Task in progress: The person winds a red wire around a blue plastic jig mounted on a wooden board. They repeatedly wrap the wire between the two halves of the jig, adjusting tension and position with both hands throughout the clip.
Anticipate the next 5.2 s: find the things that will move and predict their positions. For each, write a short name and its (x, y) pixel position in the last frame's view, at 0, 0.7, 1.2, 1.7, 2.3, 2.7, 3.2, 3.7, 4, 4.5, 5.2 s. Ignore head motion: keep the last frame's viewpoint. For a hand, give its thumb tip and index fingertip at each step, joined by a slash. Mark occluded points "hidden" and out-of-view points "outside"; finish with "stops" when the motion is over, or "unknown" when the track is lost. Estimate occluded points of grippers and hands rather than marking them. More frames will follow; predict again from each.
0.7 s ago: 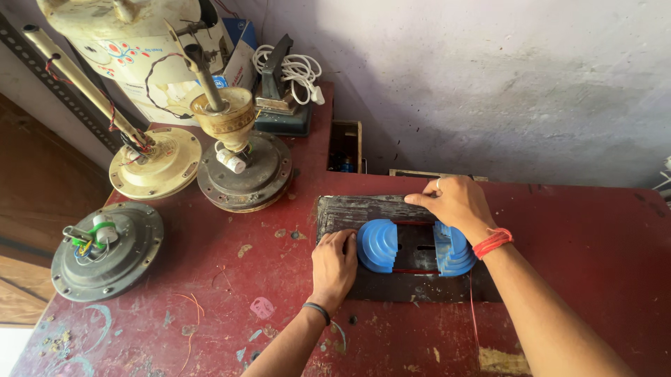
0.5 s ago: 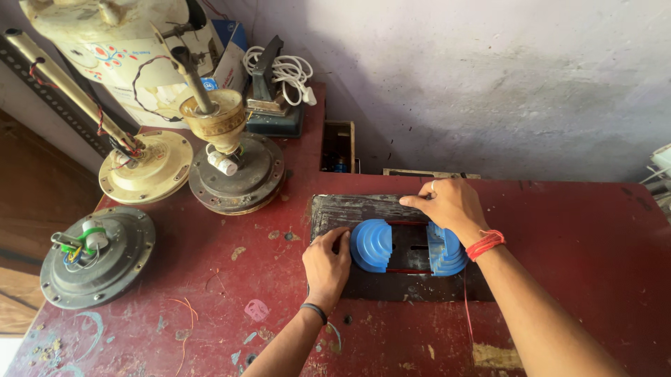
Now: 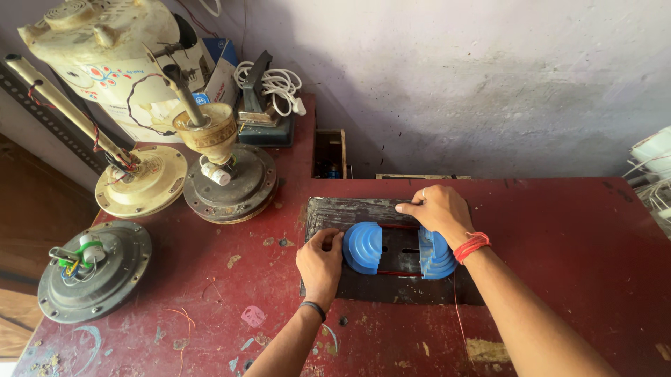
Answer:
thin red wire: (456, 296) (400, 273) (397, 274) (396, 274) (396, 273) stops
left hand: (339, 233)/(336, 232) (337, 236)/(338, 232) (337, 250)/(344, 216) (337, 239)/(341, 217) (338, 242)/(339, 218) (338, 242)/(338, 217) (337, 241)/(335, 218) (338, 244)/(333, 223) (336, 246)/(334, 225) (338, 258)/(342, 225) (368, 281)/(338, 225)
right hand: (399, 209)/(416, 208) (448, 227)/(445, 225) (455, 231)/(452, 226) (454, 232)/(454, 226) (454, 235)/(452, 229) (460, 244)/(454, 236) (458, 265)/(457, 256) (456, 266)/(457, 254) (450, 273)/(453, 262) (422, 284)/(436, 269) (369, 293)/(388, 273)

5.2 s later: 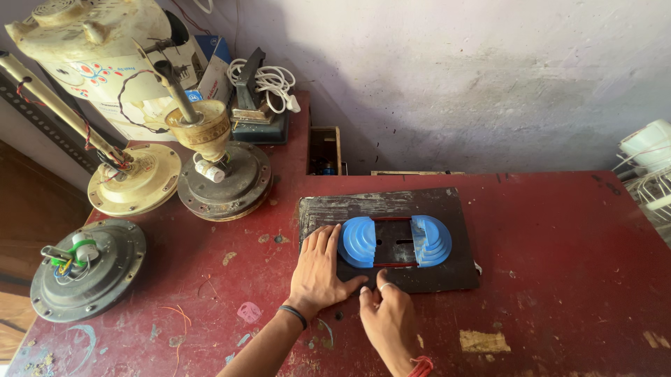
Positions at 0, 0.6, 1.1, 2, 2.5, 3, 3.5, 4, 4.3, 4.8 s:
thin red wire: (395, 265) (393, 265) (394, 266) (394, 266) (383, 278) (387, 237) (368, 230) (454, 284) stops
left hand: (364, 277)/(333, 223) (363, 273)/(331, 223) (340, 260)/(332, 223) (353, 274)/(332, 225) (342, 265)/(337, 226) (339, 260)/(336, 227) (335, 256)/(339, 227) (335, 243)/(336, 233) (335, 237)/(330, 230) (336, 231)/(326, 234)
right hand: (366, 289)/(384, 269) (343, 291)/(351, 286) (332, 293)/(346, 300) (341, 304)/(356, 282) (417, 291)/(403, 301) (403, 231)/(401, 225) (390, 225)/(389, 219) (391, 204)/(399, 200) (391, 207)/(408, 205) (392, 206)/(411, 207)

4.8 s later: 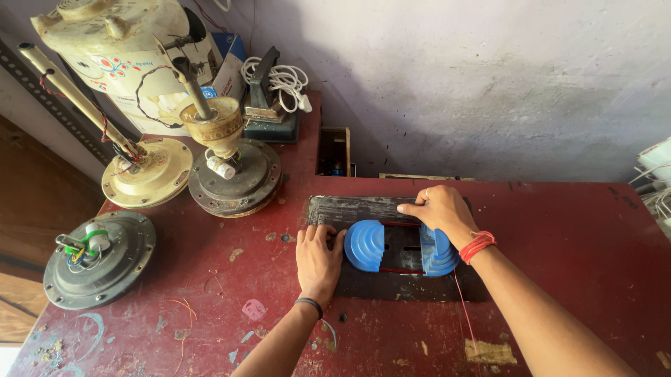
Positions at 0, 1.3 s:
thin red wire: (460, 294) (402, 271)
right hand: (401, 209)/(420, 211) (455, 227)/(454, 235)

